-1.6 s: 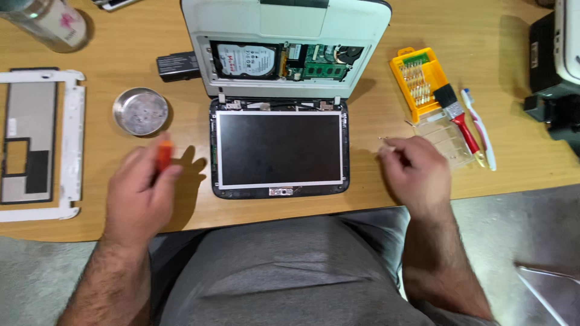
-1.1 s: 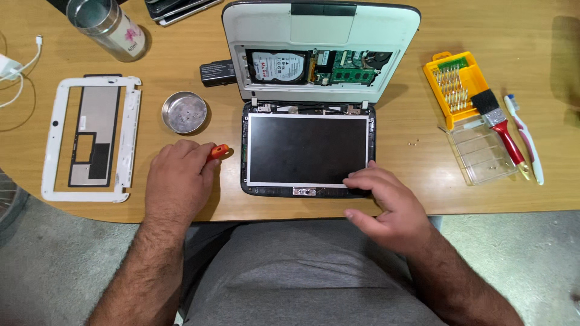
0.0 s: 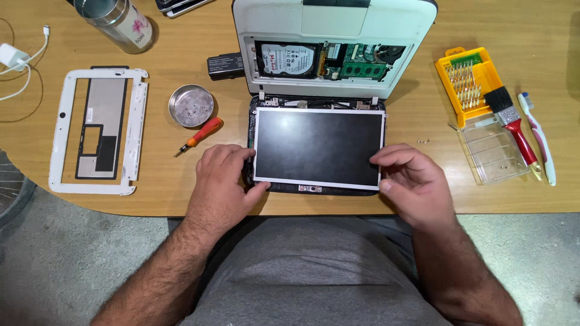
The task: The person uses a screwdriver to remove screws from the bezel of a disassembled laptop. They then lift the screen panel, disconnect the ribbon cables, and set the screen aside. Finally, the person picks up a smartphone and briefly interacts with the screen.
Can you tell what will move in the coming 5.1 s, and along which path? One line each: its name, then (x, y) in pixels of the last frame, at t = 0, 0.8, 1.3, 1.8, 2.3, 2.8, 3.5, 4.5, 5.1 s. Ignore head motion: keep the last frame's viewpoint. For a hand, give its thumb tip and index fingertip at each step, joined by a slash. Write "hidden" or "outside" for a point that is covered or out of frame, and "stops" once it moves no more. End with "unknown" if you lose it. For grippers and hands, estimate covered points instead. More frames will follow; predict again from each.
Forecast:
LCD screen panel: (319, 148) (319, 150) (331, 134) (330, 143) (347, 125) (343, 132) (352, 123) (363, 90) (362, 86)
display ribbon cable: hidden hidden hidden hidden (344, 167) (344, 167) (340, 156) (328, 135) (329, 137)
left hand: (262, 184)/(253, 153) (262, 179)/(248, 155) (274, 167)/(261, 146) (276, 179)/(265, 158) (278, 182)/(292, 164) (315, 143)/(308, 121) (311, 117)/(332, 98) (322, 105)/(314, 112) (319, 105)/(309, 112)
right hand: (378, 183)/(381, 163) (368, 170)/(355, 159) (388, 146)/(382, 147) (387, 152)/(377, 156) (395, 149)/(401, 146) (395, 155)/(399, 152) (403, 141)/(409, 140) (419, 136)/(429, 137) (420, 131)/(428, 133)

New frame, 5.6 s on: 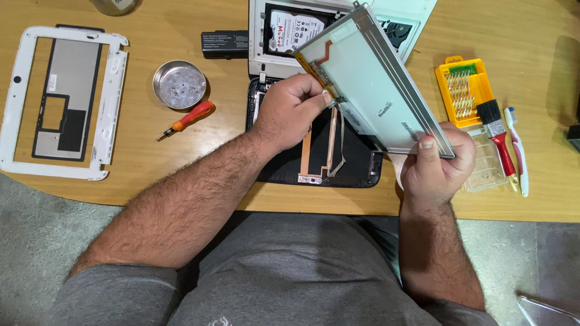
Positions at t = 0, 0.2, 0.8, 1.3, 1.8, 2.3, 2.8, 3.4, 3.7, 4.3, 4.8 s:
LCD screen panel: (372, 83) (378, 80) (371, 86) (362, 95) (362, 92) (375, 83) (375, 83) (375, 84) (390, 80) (413, 81) (431, 81)
display ribbon cable: (342, 134) (343, 132) (341, 132) (340, 132) (339, 133) (341, 130) (341, 130) (340, 130) (342, 131) (334, 140) (325, 136)
left hand: (328, 97)/(318, 105) (333, 98)/(325, 104) (329, 94)/(305, 100) (329, 92)/(325, 93) (323, 95)/(322, 97) (327, 91)/(318, 101) (327, 93)/(319, 94) (329, 90)/(317, 101) (331, 96)/(324, 103) (320, 121)/(322, 111) (298, 110)/(312, 100)
right hand: (427, 136)/(434, 139) (433, 135)/(440, 138) (423, 143)/(432, 141) (408, 148)/(414, 146) (411, 144)/(415, 143) (427, 140)/(433, 141) (425, 141)/(433, 140) (424, 143)/(434, 144) (437, 144)/(447, 143) (464, 140)/(471, 141) (477, 137)/(484, 136)

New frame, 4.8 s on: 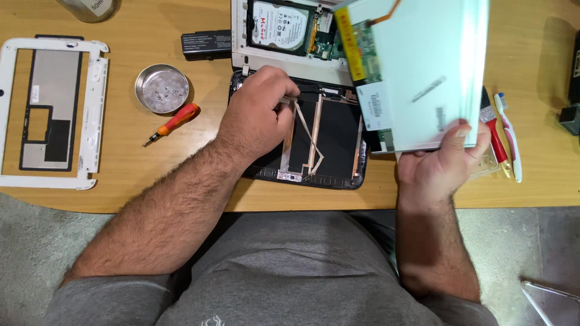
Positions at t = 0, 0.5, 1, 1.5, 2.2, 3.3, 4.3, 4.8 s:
LCD screen panel: (415, 71) (494, 92) (356, 141) (324, 153) (320, 157) (390, 153) (412, 162) (385, 160)
white and black disassembled laptop: (302, 80) (302, 80) (302, 80) (303, 81) (304, 90) (303, 98) (315, 62) (319, 44)
black laptop battery: (207, 44) (207, 44) (207, 44) (207, 44) (207, 44) (207, 44) (213, 44) (212, 33)
display ribbon cable: (307, 132) (307, 134) hidden hidden hidden (319, 100) stops
left hand: (281, 107)/(294, 97) (281, 109)/(292, 89) (243, 65)/(226, 38) (255, 47)/(234, 7) (245, 37)/(237, 1) (232, 139)/(220, 125) (291, 156)/(280, 150) (290, 145)/(278, 136)
right hand: (463, 125)/(471, 124) (532, 154)/(541, 152) (427, 163)/(432, 165) (383, 158)/(387, 156) (381, 157)/(383, 156) (464, 181)/(468, 180) (487, 200)/(483, 190) (457, 188)/(459, 180)

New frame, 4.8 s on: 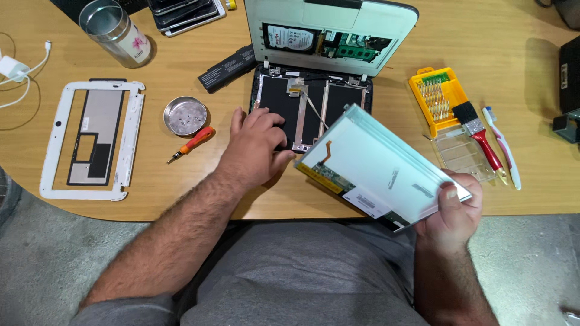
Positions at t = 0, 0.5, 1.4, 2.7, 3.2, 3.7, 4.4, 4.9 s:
LCD screen panel: (381, 168) (348, 183) (316, 186) (61, 144) (80, 140) (88, 144) (81, 145) (81, 145)
white and black disassembled laptop: (314, 72) (312, 73) (312, 73) (312, 73) (312, 73) (312, 73) (308, 72) (320, 39)
display ribbon cable: (314, 110) (314, 110) (314, 110) (314, 110) (314, 110) (314, 110) (314, 110) (298, 74)
left hand: (293, 157)/(282, 150) (261, 185)/(258, 153) (244, 186)/(236, 179) (15, 147)/(28, 128) (40, 132)/(37, 119) (62, 137)/(41, 129) (270, 188)/(278, 165) (290, 215)/(276, 143)
right hand: (449, 189)/(451, 183) (403, 211)/(395, 201) (378, 207)/(379, 200) (317, 207)/(306, 199) (320, 212)/(308, 204) (335, 197)/(330, 182) (324, 26)/(341, 11) outside/(428, 3)

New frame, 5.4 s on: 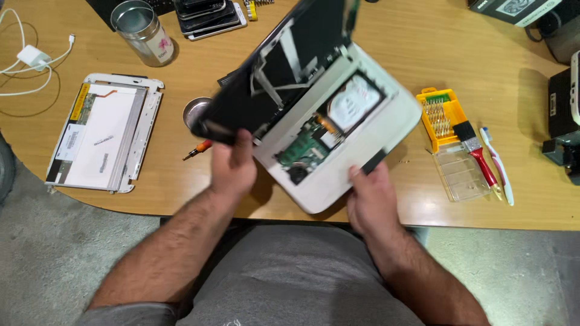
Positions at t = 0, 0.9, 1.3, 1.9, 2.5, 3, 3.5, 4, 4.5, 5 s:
white and black disassembled laptop: (304, 101) (319, 130) (319, 125) (322, 121) stops
display ribbon cable: (263, 80) (321, 95) (322, 91) (324, 85) stops
left hand: (246, 133)/(245, 113) (274, 89)/(282, 93) (275, 84)/(282, 86) (278, 88)/(273, 73) (237, 255)/(239, 238) (146, 218)/(226, 159) (297, 246)/(302, 203) (168, 268)/(172, 265) (165, 266)/(172, 261) (101, 306)/(90, 314)
right hand: (353, 166)/(363, 149) (356, 215)/(378, 172) (357, 212)/(378, 173) (353, 210)/(378, 171) (353, 208)/(370, 181) (490, 266)/(431, 184) (337, 230)/(348, 188) (366, 213)/(367, 212) (360, 219)/(361, 216) (358, 220)/(361, 219)

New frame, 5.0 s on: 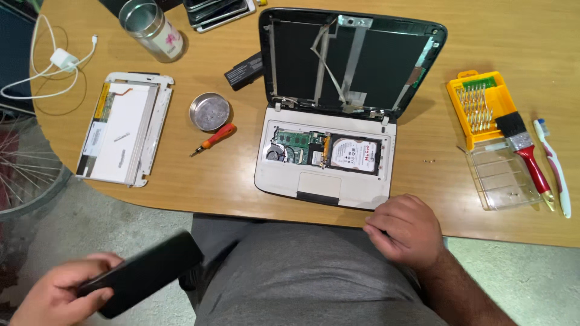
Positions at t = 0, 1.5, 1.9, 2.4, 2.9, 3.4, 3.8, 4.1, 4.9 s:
black smartphone: (143, 274) (208, 186) (204, 188) (201, 186) (203, 187) (201, 188) (194, 185) (200, 185) (204, 187)
left hand: (114, 290)/(106, 296) (224, 225)/(210, 180) (223, 220)/(205, 185) (221, 218)/(202, 181) (218, 225)/(203, 181) (215, 231)/(205, 183) (217, 220)/(196, 182) (212, 227)/(200, 180) (219, 228)/(206, 185)

